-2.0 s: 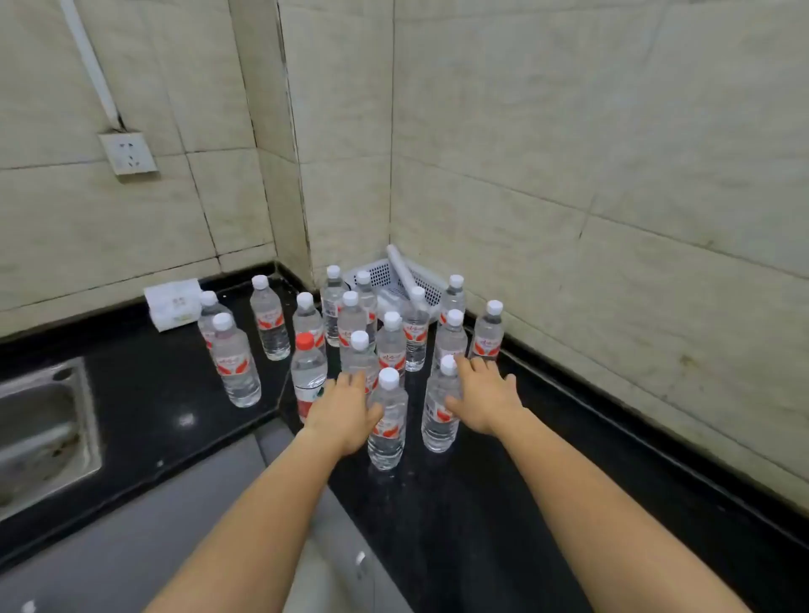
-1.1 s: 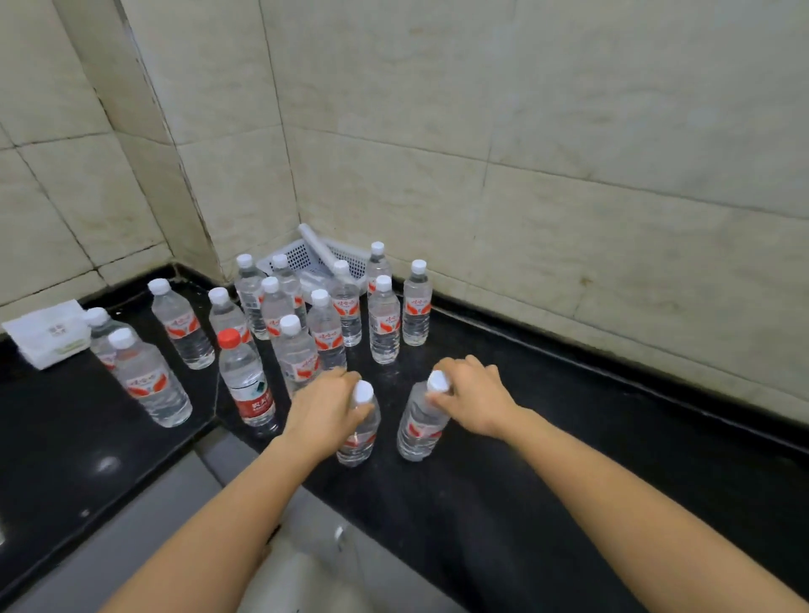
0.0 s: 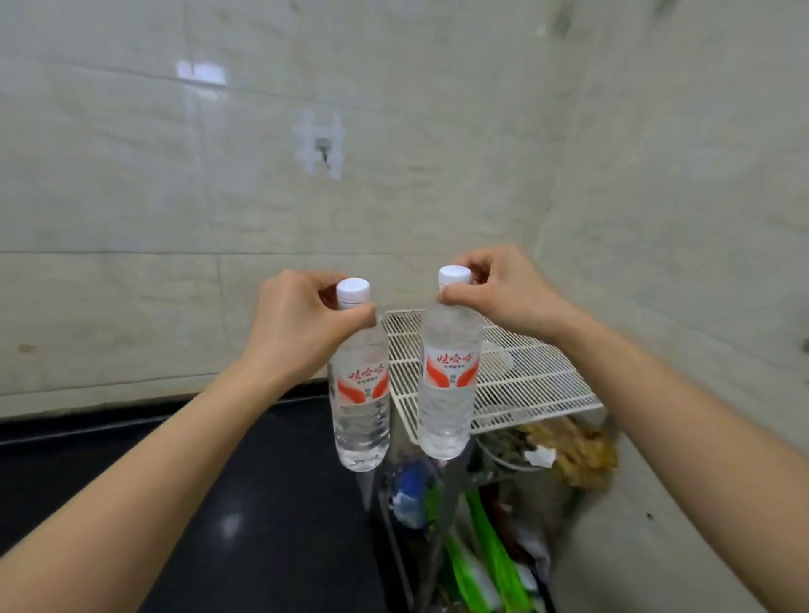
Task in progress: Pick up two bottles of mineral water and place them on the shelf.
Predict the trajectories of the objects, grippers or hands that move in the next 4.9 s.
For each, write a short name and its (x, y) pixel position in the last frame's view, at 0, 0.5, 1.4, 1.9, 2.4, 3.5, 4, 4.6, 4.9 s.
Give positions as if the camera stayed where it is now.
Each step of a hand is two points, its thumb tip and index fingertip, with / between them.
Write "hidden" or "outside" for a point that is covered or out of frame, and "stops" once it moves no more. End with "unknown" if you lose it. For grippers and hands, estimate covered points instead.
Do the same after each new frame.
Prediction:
white-capped water bottle: (360, 382) (504, 300) (517, 276) stops
white-capped water bottle: (449, 369) (549, 306) (538, 278) (539, 280) (541, 271) hidden hidden hidden hidden
left hand: (370, 311)/(356, 317) (514, 249)/(495, 257) (530, 244)/(520, 248) (536, 245)/(529, 238) (504, 250)/(498, 254) outside outside outside outside
right hand: (440, 296)/(456, 302) (548, 257)/(559, 261) (540, 245)/(542, 244) (542, 249)/(544, 245) (533, 260)/(538, 247) (27, 497)/(50, 447) outside outside outside

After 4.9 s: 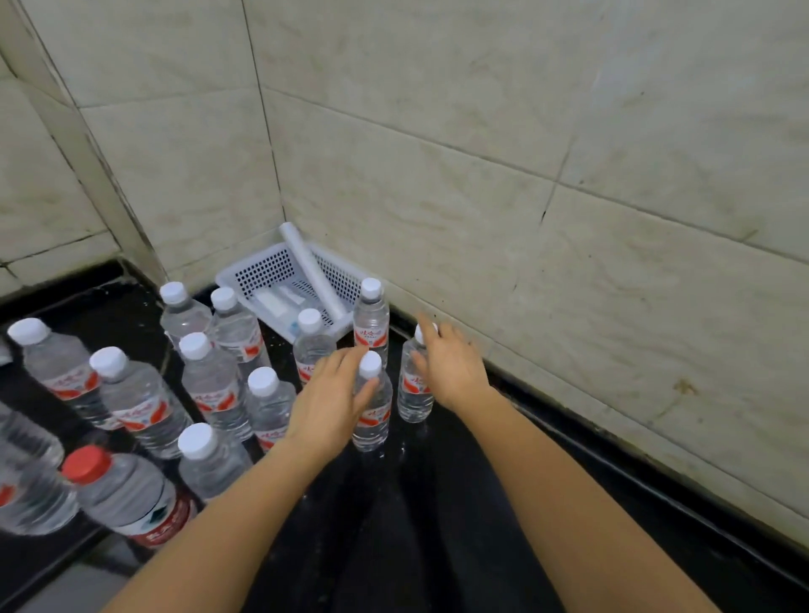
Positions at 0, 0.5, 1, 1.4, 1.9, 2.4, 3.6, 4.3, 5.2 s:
white-capped water bottle: (372, 404) (377, 434) outside outside hidden hidden hidden hidden hidden
white-capped water bottle: (415, 378) (425, 415) outside outside hidden hidden hidden hidden hidden
left hand: (378, 376)/(369, 344) (389, 418)/(381, 397) outside unknown
right hand: (416, 347)/(423, 313) (434, 409)/(440, 398) outside unknown

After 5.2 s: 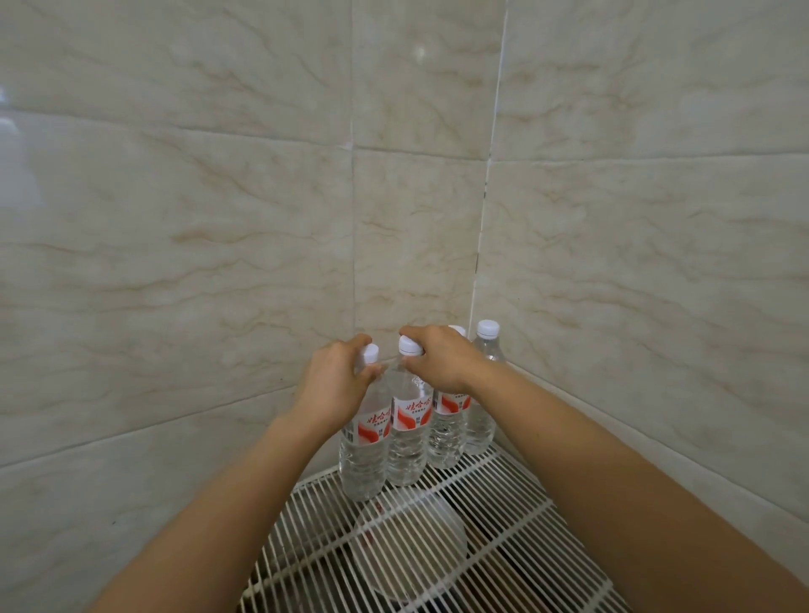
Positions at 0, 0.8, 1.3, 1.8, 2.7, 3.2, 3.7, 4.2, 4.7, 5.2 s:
white-capped water bottle: (408, 415) (403, 437) stops
left hand: (382, 358)/(366, 327) outside unknown
right hand: (405, 359)/(401, 358) outside/(258, 611) unknown

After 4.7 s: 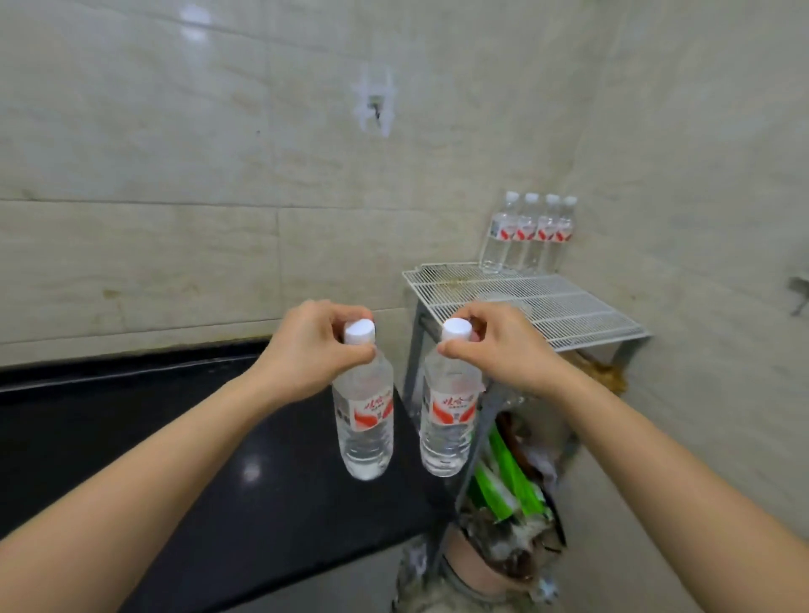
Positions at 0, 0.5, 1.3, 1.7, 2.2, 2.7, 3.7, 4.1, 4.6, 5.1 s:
white-capped water bottle: (364, 404) (523, 286) (564, 244) (563, 242) (570, 238) (571, 240) (559, 249) stops
white-capped water bottle: (450, 402) (584, 293) (591, 248) (585, 247) stops
left hand: (373, 349)/(369, 345) (538, 232)/(558, 225) (575, 215)/(569, 216) (572, 214)/(570, 215) (579, 213)/(582, 209) (586, 213)/(581, 202) (453, 273)/(440, 264) (273, 375)/(250, 362) outside outside
right hand: (436, 347)/(447, 340) (589, 233)/(595, 232) (596, 213)/(604, 211) (589, 216)/(595, 213) (586, 214)/(595, 213) (590, 214)/(596, 216) (475, 272)/(472, 261) (318, 353)/(311, 328) (8, 464)/(1, 428) outside

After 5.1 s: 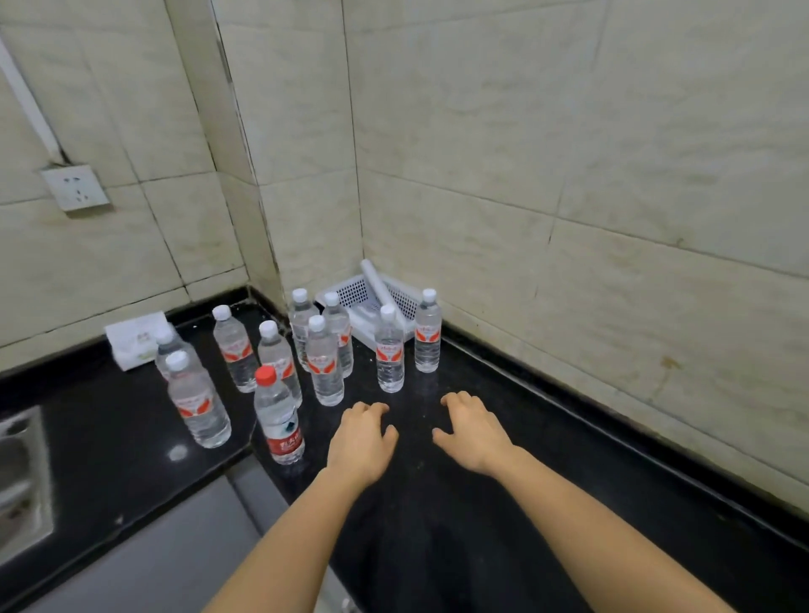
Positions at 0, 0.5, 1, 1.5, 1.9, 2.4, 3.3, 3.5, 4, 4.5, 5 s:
white-capped water bottle: (389, 350) (389, 350) (393, 351) (405, 364) (483, 469) outside hidden hidden hidden hidden hidden
white-capped water bottle: (427, 332) (427, 332) (424, 335) (435, 378) (551, 514) outside hidden hidden hidden hidden hidden
left hand: (391, 422)/(385, 401) (381, 324)/(372, 302) (394, 315)/(395, 300) (410, 337)/(403, 332) (507, 432)/(496, 427) outside unknown
right hand: (432, 427)/(443, 396) (413, 334)/(428, 319) (418, 301)/(430, 296) (432, 350)/(440, 347) (556, 477)/(561, 469) unknown

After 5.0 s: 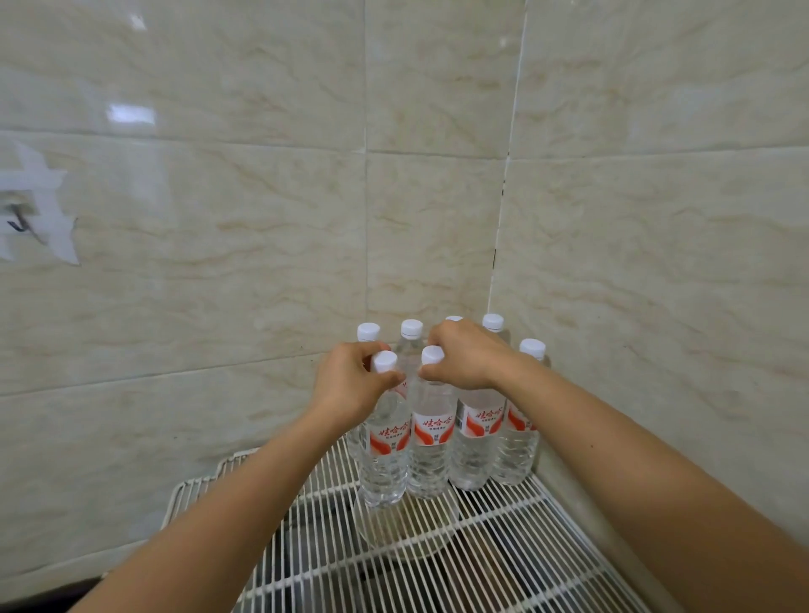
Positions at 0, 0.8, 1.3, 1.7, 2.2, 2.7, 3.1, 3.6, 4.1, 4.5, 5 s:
left hand: (404, 370)/(398, 372) (392, 370)/(370, 332) (32, 517)/(47, 485) unknown
right hand: (423, 367)/(445, 360) (401, 348)/(406, 324) (114, 483)/(136, 437) outside unknown

